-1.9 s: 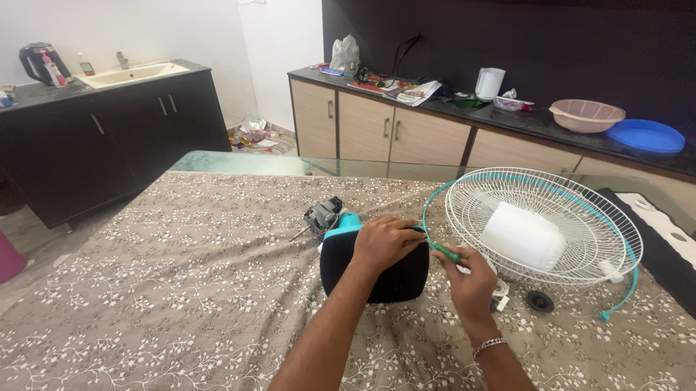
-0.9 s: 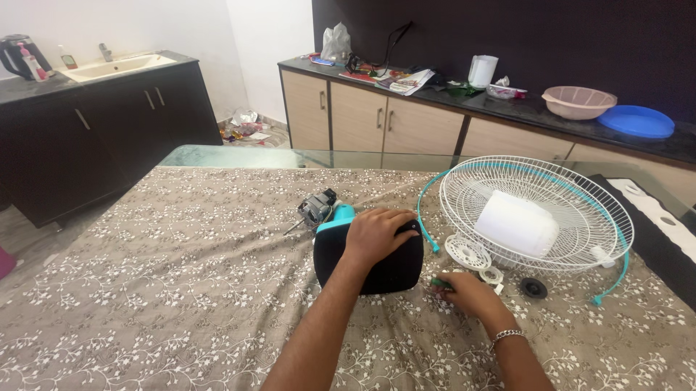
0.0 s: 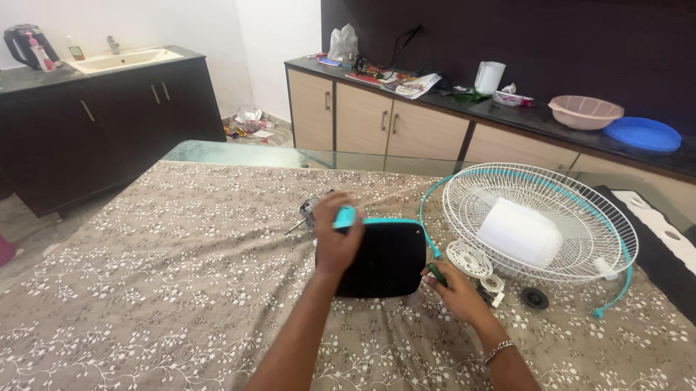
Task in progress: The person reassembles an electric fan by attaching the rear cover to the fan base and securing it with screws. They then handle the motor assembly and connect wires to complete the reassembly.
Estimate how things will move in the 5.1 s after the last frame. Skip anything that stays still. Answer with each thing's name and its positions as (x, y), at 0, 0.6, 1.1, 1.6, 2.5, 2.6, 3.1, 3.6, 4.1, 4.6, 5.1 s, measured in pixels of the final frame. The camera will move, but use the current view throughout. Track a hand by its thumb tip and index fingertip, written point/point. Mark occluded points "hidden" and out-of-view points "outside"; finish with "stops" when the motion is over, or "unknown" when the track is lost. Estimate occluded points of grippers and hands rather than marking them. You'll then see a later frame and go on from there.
teal fan body with black base cover: (371, 257) (372, 259) (361, 242) (368, 238) (363, 235) (362, 237) (367, 236) (363, 236) stops
green-handled screwdriver: (436, 274) (422, 281) (425, 271) (442, 274) (440, 284) (437, 285) (433, 282) (434, 285) (459, 268) (441, 287) (432, 293)
left hand: (362, 213)/(352, 199) (335, 274)/(324, 264) (390, 273)/(373, 258) (396, 270)/(381, 256) (391, 270)/(380, 260) (391, 270)/(384, 261) (393, 270)/(390, 262) (394, 272)/(388, 261) (401, 267)/(386, 255) stops
right hand: (425, 278)/(422, 273) (409, 285)/(406, 283) (413, 273)/(409, 267) (430, 271)/(430, 260) (424, 278)/(422, 273) (420, 279)/(418, 275) (415, 276)/(412, 274) (438, 266)/(428, 263) (449, 271)/(448, 268) (429, 287)/(435, 277) (420, 291)/(427, 281)

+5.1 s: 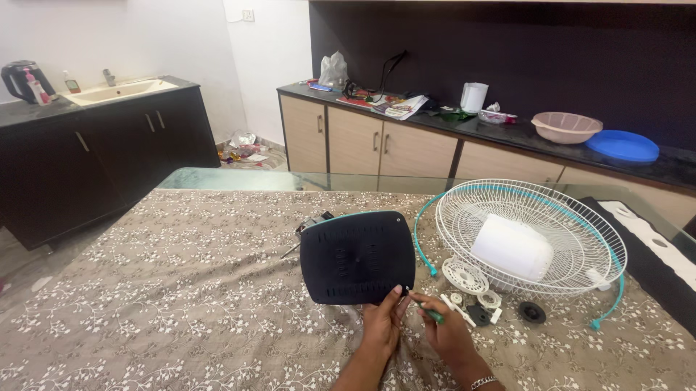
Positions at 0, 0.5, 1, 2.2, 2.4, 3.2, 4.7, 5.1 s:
green-handled screwdriver: (432, 313) (436, 313) (434, 311) (442, 308) (445, 308) (431, 305) stops

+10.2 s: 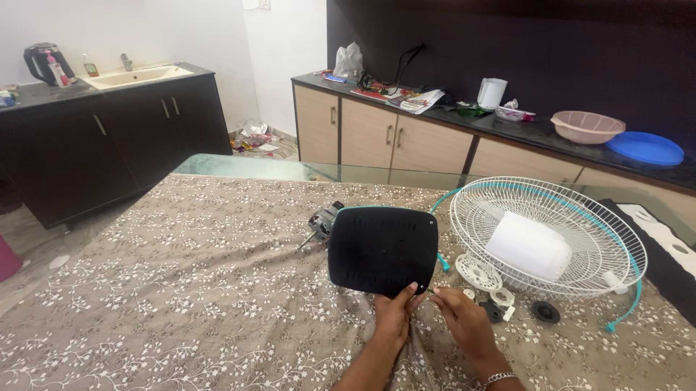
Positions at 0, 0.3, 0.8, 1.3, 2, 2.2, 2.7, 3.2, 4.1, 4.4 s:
teal fan body with black base cover: (383, 251) (382, 252) (386, 251) (383, 253) (383, 252) (382, 249) (387, 247) (400, 255) (389, 265) (390, 264)
green-handled screwdriver: (436, 293) (442, 296) (443, 303) (438, 294) (454, 296) (478, 281) (465, 311) (459, 315) (449, 315) (436, 302)
left hand: (415, 285)/(402, 273) (414, 286)/(402, 273) (416, 286)/(399, 271) (415, 287)/(399, 273) (415, 285)/(401, 276) (383, 272)/(395, 273) (385, 275)/(387, 273) (383, 269)/(379, 274) (365, 272)/(342, 258) (360, 273)/(344, 259)
right hand: (436, 304)/(441, 288) (437, 305)/(444, 282) (431, 303)/(443, 297) (438, 303)/(443, 295) (440, 294)/(453, 282) (466, 282)/(467, 275) (449, 325)/(454, 316) (453, 327)/(453, 320) (445, 331)/(442, 307) (427, 311)/(421, 308)

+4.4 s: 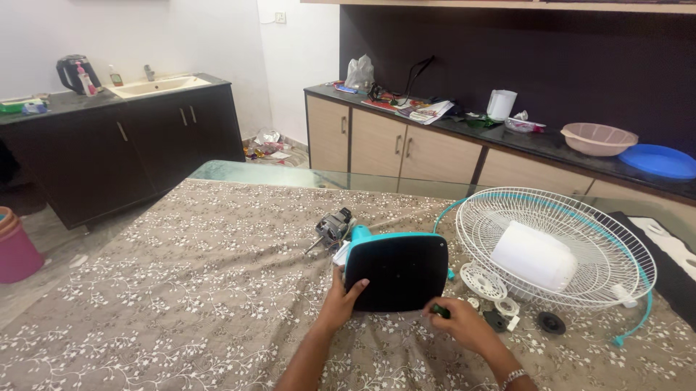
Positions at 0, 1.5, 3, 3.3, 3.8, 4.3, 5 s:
teal fan body with black base cover: (395, 272) (395, 250) (397, 245) (397, 248) (398, 248) (398, 252) (396, 265)
green-handled screwdriver: (440, 311) (387, 299) (398, 298) (397, 306) (394, 307) (381, 305) (364, 308)
left hand: (364, 279)/(349, 265) (361, 275)/(363, 270) (366, 276)/(364, 268) (365, 276)/(365, 270) (364, 276)/(364, 270) (360, 274)/(363, 271) (356, 274)/(359, 270)
right hand: (430, 319)/(425, 316) (374, 302)/(369, 301) (391, 305)/(389, 298) (389, 310)/(389, 298) (386, 314)/(387, 300) (383, 318)/(377, 298) (368, 321)/(366, 308)

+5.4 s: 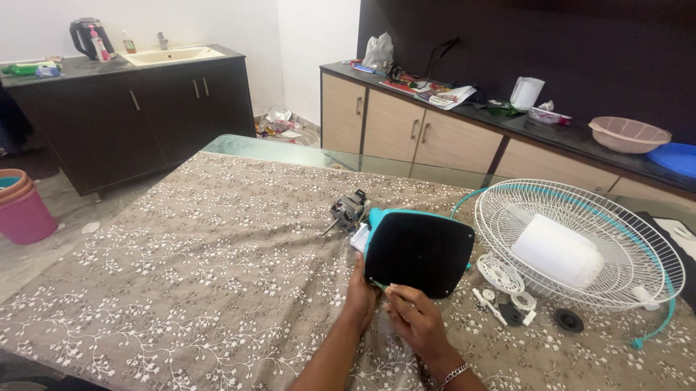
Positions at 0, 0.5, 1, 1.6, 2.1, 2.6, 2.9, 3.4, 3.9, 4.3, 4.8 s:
green-handled screwdriver: (382, 287) (382, 286) (382, 285) (391, 295) (386, 290) (382, 288) (383, 288) (390, 296) (390, 302) (383, 286) (383, 290)

